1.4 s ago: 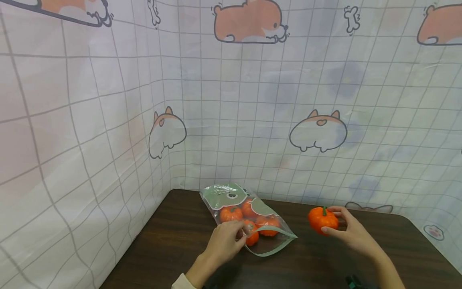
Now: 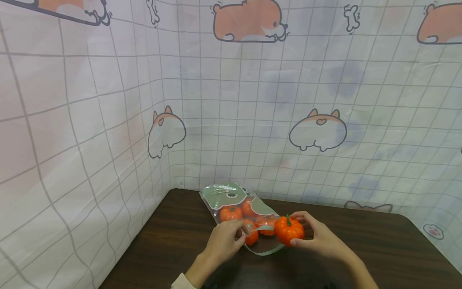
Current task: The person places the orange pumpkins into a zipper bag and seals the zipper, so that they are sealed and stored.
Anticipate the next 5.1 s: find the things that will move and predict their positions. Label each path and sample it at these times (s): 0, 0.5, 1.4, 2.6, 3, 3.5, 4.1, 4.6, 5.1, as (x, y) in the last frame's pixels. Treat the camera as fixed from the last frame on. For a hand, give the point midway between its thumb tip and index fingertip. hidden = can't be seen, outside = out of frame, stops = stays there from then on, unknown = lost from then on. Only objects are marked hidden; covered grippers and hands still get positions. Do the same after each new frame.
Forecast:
small orange pumpkin: (289, 231) (279, 239) (270, 250) (276, 243) (275, 243) (273, 242) (271, 240) (270, 239) (272, 233)
right hand: (288, 225) (279, 232) (268, 241) (273, 238) (273, 238) (274, 240) (273, 242) (270, 246) (272, 243)

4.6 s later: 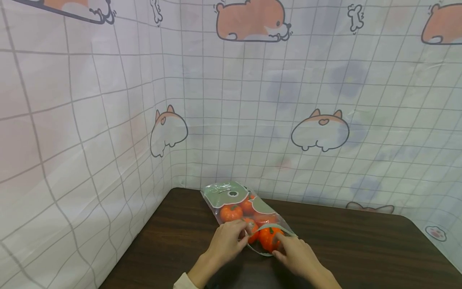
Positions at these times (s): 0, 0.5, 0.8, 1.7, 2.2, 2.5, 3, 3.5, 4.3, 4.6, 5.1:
small orange pumpkin: (271, 238) (273, 233) (272, 230) (270, 225) (270, 226) (270, 226) (272, 225) (277, 223) (281, 221) stops
clear zipper bag with green print: (246, 216) (247, 215) (247, 215) (247, 216) (248, 216) (248, 217) (250, 217) (253, 218) (256, 218) stops
left hand: (246, 231) (248, 233) (247, 233) (249, 234) (250, 235) (252, 237) (257, 239) (255, 236) (263, 243) (267, 242) (269, 238)
right hand: (271, 246) (273, 242) (270, 243) (269, 241) (278, 237) (279, 227) (281, 224) (290, 223) (296, 218) (286, 230) (276, 246)

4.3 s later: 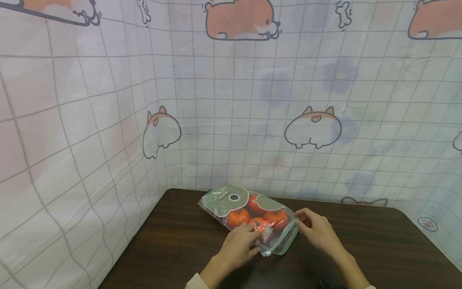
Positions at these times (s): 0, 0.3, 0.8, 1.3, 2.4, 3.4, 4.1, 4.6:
left hand: (259, 241) (263, 240) (265, 236) (264, 238) (263, 238) (261, 235) (259, 233) (258, 231)
right hand: (291, 215) (281, 228) (272, 244) (273, 239) (276, 238) (279, 237) stops

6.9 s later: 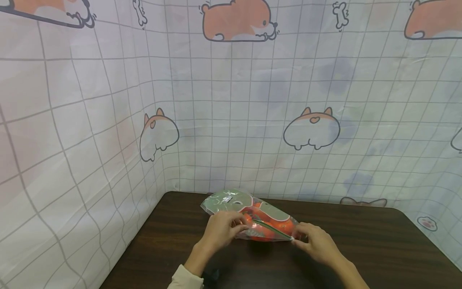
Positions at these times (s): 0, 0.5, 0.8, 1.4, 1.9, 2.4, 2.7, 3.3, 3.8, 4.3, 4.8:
left hand: (246, 224) (245, 223) (244, 222) (242, 219) (240, 218) (238, 217) (237, 216) (235, 215) (234, 214) (234, 215) (238, 218)
right hand: (290, 237) (292, 237) (292, 237) (294, 235) (295, 235) (296, 235) (297, 235) (300, 234) (302, 234) stops

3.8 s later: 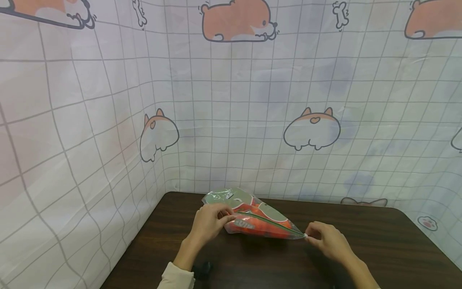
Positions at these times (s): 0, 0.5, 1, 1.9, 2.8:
left hand: (234, 215) (234, 215) (239, 219) (251, 234) (263, 250)

